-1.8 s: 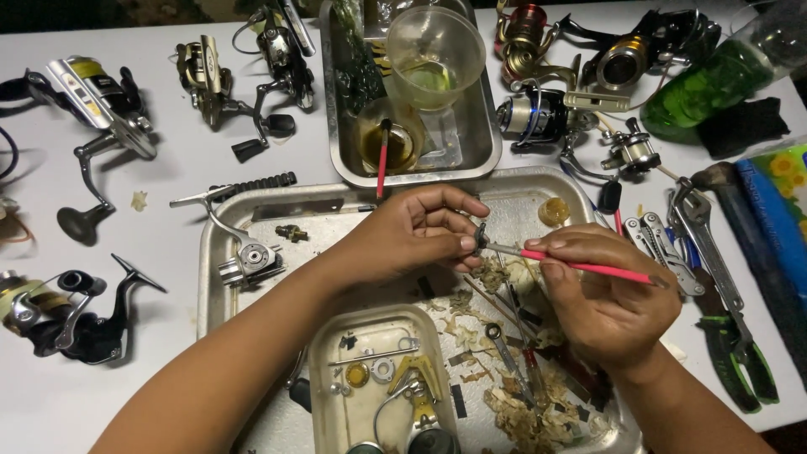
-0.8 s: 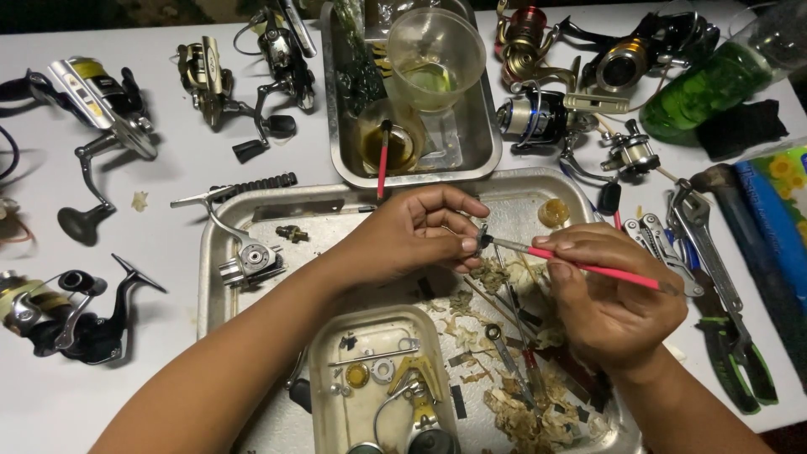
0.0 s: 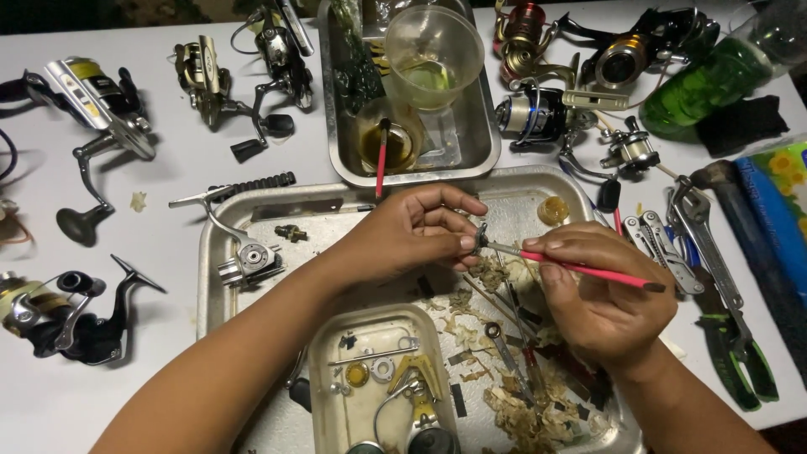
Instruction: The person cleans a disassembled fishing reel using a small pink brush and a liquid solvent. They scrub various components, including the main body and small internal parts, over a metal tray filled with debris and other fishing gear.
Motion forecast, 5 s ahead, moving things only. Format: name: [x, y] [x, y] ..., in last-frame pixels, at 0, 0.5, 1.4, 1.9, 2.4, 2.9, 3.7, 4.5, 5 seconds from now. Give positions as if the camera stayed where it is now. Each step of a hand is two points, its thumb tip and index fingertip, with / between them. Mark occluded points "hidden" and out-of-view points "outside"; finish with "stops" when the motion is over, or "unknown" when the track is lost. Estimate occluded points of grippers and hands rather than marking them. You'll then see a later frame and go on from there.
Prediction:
small pink brush: [571, 266] [676, 235] [583, 262] [577, 259] [599, 256] [624, 252] [598, 254] [554, 267] [554, 267]
small gray metal reel part: [482, 237] [478, 237] [470, 235] [468, 229] [468, 227] [468, 227] [468, 225] [468, 229] [475, 243]
left hand: [471, 247]/[483, 219] [468, 245]/[485, 211] [458, 240]/[477, 199] [455, 234]/[474, 195] [459, 235]/[477, 200] [459, 236]/[476, 200] [459, 237]/[476, 200] [461, 237]/[477, 199] [465, 258]/[484, 180]
right hand: [545, 262]/[549, 249] [654, 232]/[667, 221] [575, 265]/[563, 254] [575, 271]/[562, 261] [577, 270]/[583, 255] [603, 252]/[602, 242] [579, 261]/[585, 252] [584, 296]/[569, 265] [487, 296]/[509, 217]

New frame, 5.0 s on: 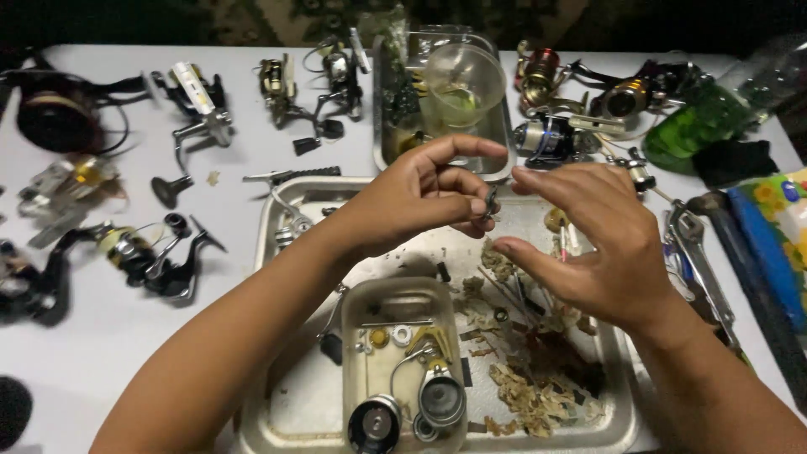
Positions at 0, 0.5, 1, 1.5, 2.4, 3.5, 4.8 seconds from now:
small gray metal reel part: [490, 204] [360, 208] [345, 195] [398, 196] [469, 219] [464, 221] [459, 220]
silver reel body with handle: [290, 230] [290, 230] [290, 230] [310, 230] [308, 227] [427, 225] [440, 227]
left hand: [482, 211]/[500, 159] [349, 217]/[347, 156] [335, 206]/[322, 152] [321, 233]/[318, 194] [310, 262]/[307, 212] [433, 239]/[438, 197] [439, 265]/[441, 204]
right hand: [497, 250]/[517, 184] [361, 222]/[364, 194] [343, 196]/[347, 185] [396, 210]/[405, 182] [470, 240]/[476, 212] [461, 236]/[473, 213] [459, 238]/[470, 213]

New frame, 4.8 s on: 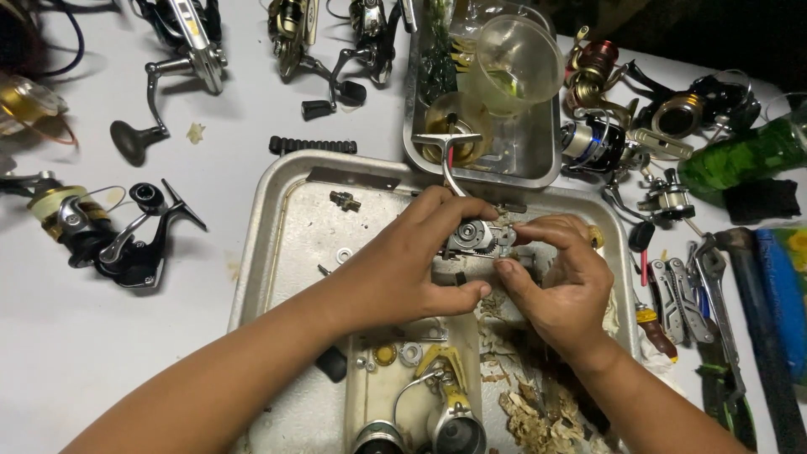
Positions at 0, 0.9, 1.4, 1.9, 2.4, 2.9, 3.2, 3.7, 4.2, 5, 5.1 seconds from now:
small gray metal reel part: [504, 238] [500, 238] [501, 236] [499, 236] [500, 236] [519, 236] [520, 249] [511, 255] [512, 256] [515, 262] [515, 264]
left hand: [484, 295]/[493, 219] [485, 294]/[495, 217] [484, 286]/[494, 213] [483, 283]/[497, 213] [482, 281]/[497, 213] [474, 270]/[493, 210] [466, 269]/[486, 203] [469, 264]/[483, 206] [467, 263]/[480, 211] stops
right hand: [501, 259]/[518, 232] [494, 259]/[512, 233] [497, 259]/[513, 231] [493, 260]/[510, 231] [495, 257]/[511, 232] [519, 254]/[532, 227] [519, 270]/[526, 237] [511, 273]/[517, 241] [514, 274]/[520, 243] [519, 282]/[523, 251] [517, 284]/[522, 252]

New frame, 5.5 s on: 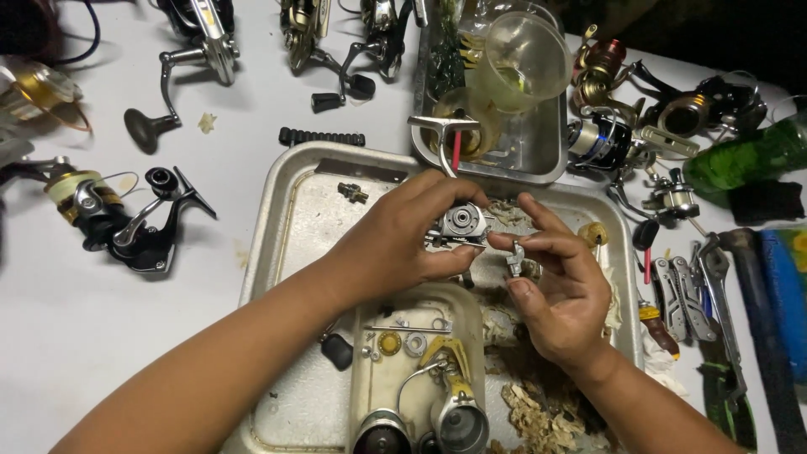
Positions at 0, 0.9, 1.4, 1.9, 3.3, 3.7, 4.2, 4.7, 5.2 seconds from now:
small gray metal reel part: [516, 259] [500, 282] [522, 252] [496, 232] [502, 229] [508, 233] [502, 247] [503, 245] [501, 256]
silver reel body with handle: [459, 223] [452, 219] [461, 222] [468, 227] [465, 220] [461, 220] [464, 231] [468, 234] [474, 240]
left hand: [474, 258]/[481, 205] [469, 262]/[476, 201] [480, 273]/[488, 200] [481, 273]/[494, 205] [481, 245]/[491, 192] [475, 235]/[485, 199] [490, 254]/[496, 224] [494, 250]/[499, 236] [494, 255]/[499, 247]
right hand: [517, 281]/[524, 248] [501, 303]/[502, 268] [518, 271]/[528, 239] [493, 257]/[508, 226] [502, 248]/[517, 214] [502, 254]/[519, 221] [494, 264]/[513, 239] [500, 269]/[518, 233] [511, 248]/[513, 242]

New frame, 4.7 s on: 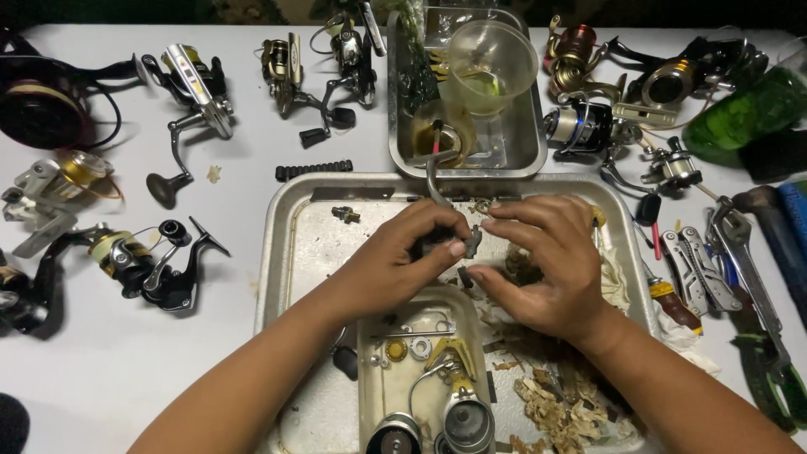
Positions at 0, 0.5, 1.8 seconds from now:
small gray metal reel part: [473, 241] [474, 251] [459, 230]
silver reel body with handle: [439, 236] [445, 240] [435, 215]
left hand: [464, 247]/[469, 233] [465, 251]/[471, 243] [446, 233]/[451, 226]
right hand: [474, 264]/[486, 228] [483, 243]/[485, 237] [678, 326]/[681, 328]

